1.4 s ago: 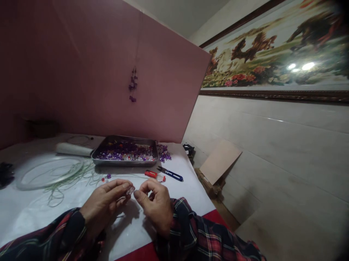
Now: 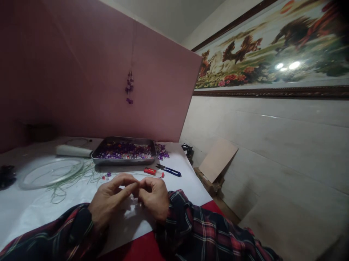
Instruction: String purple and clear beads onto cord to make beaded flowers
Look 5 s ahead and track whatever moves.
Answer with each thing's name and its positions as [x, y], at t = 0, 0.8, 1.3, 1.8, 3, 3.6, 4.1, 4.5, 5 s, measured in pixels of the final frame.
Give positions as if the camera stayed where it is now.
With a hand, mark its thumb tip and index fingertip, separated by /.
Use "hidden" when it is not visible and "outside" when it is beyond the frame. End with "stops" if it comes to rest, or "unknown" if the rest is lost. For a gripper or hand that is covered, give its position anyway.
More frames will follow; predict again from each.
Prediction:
clear beaded flower on clear cord: [136, 193] [135, 199] [136, 189] [139, 184] [137, 183] [134, 186] [139, 190] [136, 190] [135, 192]
left hand: [139, 185]/[139, 185] [134, 187]/[134, 192] [133, 187]/[135, 192] [133, 186]/[133, 180] [129, 190]/[134, 186] [133, 184]/[139, 178] [139, 184]/[137, 189] [138, 185]/[137, 186] [137, 184]/[135, 191]
right hand: [131, 190]/[134, 195] [131, 188]/[139, 190] [133, 186]/[142, 187] [140, 181]/[146, 180] [140, 182]/[144, 183] [136, 185]/[142, 186] [138, 186]/[141, 188] [138, 190]/[139, 194] [136, 188]/[138, 194]

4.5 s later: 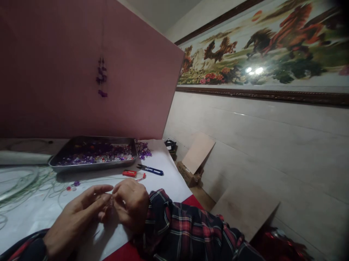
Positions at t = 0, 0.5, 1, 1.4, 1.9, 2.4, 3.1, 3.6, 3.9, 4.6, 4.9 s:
left hand: [113, 195]/[113, 195] [111, 194]/[110, 201] [103, 187]/[106, 192] [104, 186]/[100, 199] [109, 189]/[103, 208] [106, 193]/[107, 198] [107, 192]/[103, 199] [113, 199]/[104, 214] [106, 190]/[103, 201] [106, 192]/[109, 197] [105, 197]/[111, 198]
right hand: [113, 200]/[114, 204] [110, 199]/[113, 205] [114, 196]/[118, 199] [114, 187]/[114, 194] [109, 193]/[115, 200] [114, 186]/[118, 193] [112, 190]/[116, 196] [113, 205]/[114, 208] [109, 193]/[112, 200] [109, 201]/[109, 202] [108, 202]/[108, 204]

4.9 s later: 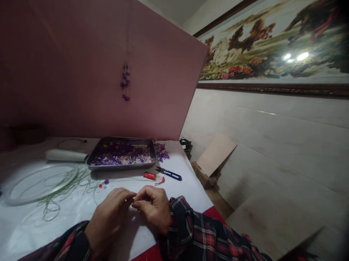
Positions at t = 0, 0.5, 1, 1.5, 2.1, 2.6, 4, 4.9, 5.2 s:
clear beaded flower on clear cord: [133, 205] [135, 203] [137, 201] [136, 209] [134, 199] [132, 198] [135, 206] [132, 196] [131, 194]
left hand: [131, 199]/[136, 201] [130, 200]/[133, 205] [138, 201]/[136, 197] [139, 198]/[138, 204] [130, 192]/[129, 198] [129, 189]/[127, 199] [134, 204]/[131, 212] [137, 195]/[135, 191] [135, 198]/[134, 189]
right hand: [134, 204]/[135, 206] [135, 198]/[141, 196] [139, 200]/[142, 201] [140, 203]/[140, 213] [144, 199]/[143, 207] [138, 194]/[143, 199] [136, 202]/[138, 206] [167, 175]/[164, 169] [169, 179]/[165, 177]

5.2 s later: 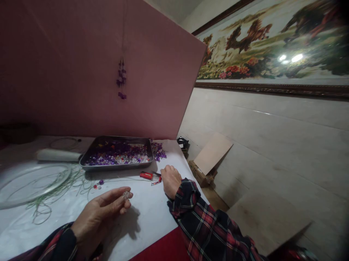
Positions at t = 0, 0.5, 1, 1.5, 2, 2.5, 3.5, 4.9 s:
clear beaded flower on clear cord: [126, 195] [122, 193] [126, 196] [127, 200] [127, 200] [120, 192] [123, 199] [120, 192]
blue thread snips: [160, 175] [144, 181] [137, 193] [136, 195] [135, 194] [135, 198] [134, 208] [162, 169]
left hand: [131, 200]/[129, 191] [126, 197]/[125, 188] [129, 197]/[126, 193] [131, 198]/[128, 198] [131, 199]/[128, 201] [124, 197]/[120, 187] [129, 202]/[128, 192] [124, 195]/[121, 187]
right hand: [166, 179]/[162, 177] [146, 182]/[138, 179] [139, 194]/[130, 197] [135, 198]/[127, 200] [135, 195]/[125, 201] [140, 192]/[128, 211] [140, 206]/[130, 223] [158, 169]/[158, 171]

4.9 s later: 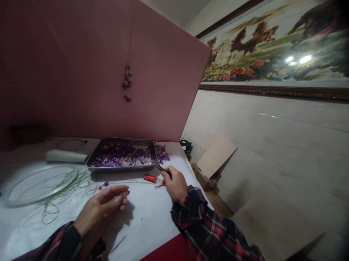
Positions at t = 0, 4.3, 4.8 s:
blue thread snips: [166, 172] [160, 177] [160, 177]
left hand: [129, 197]/[126, 189] [123, 183]/[121, 179] [134, 188]/[136, 187]

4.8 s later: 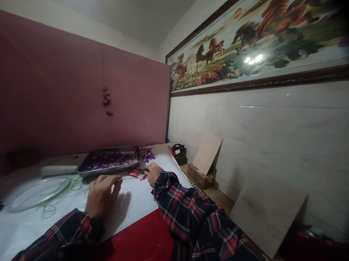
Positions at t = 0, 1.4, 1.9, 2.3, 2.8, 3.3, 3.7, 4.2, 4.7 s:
left hand: [118, 180]/[121, 181] [118, 183]/[122, 183] [119, 183]/[123, 184] [119, 183]/[122, 185] [119, 184]/[123, 186] [119, 186]/[123, 187] [126, 192]/[127, 193] [126, 191]/[128, 194] [126, 191]/[127, 196]

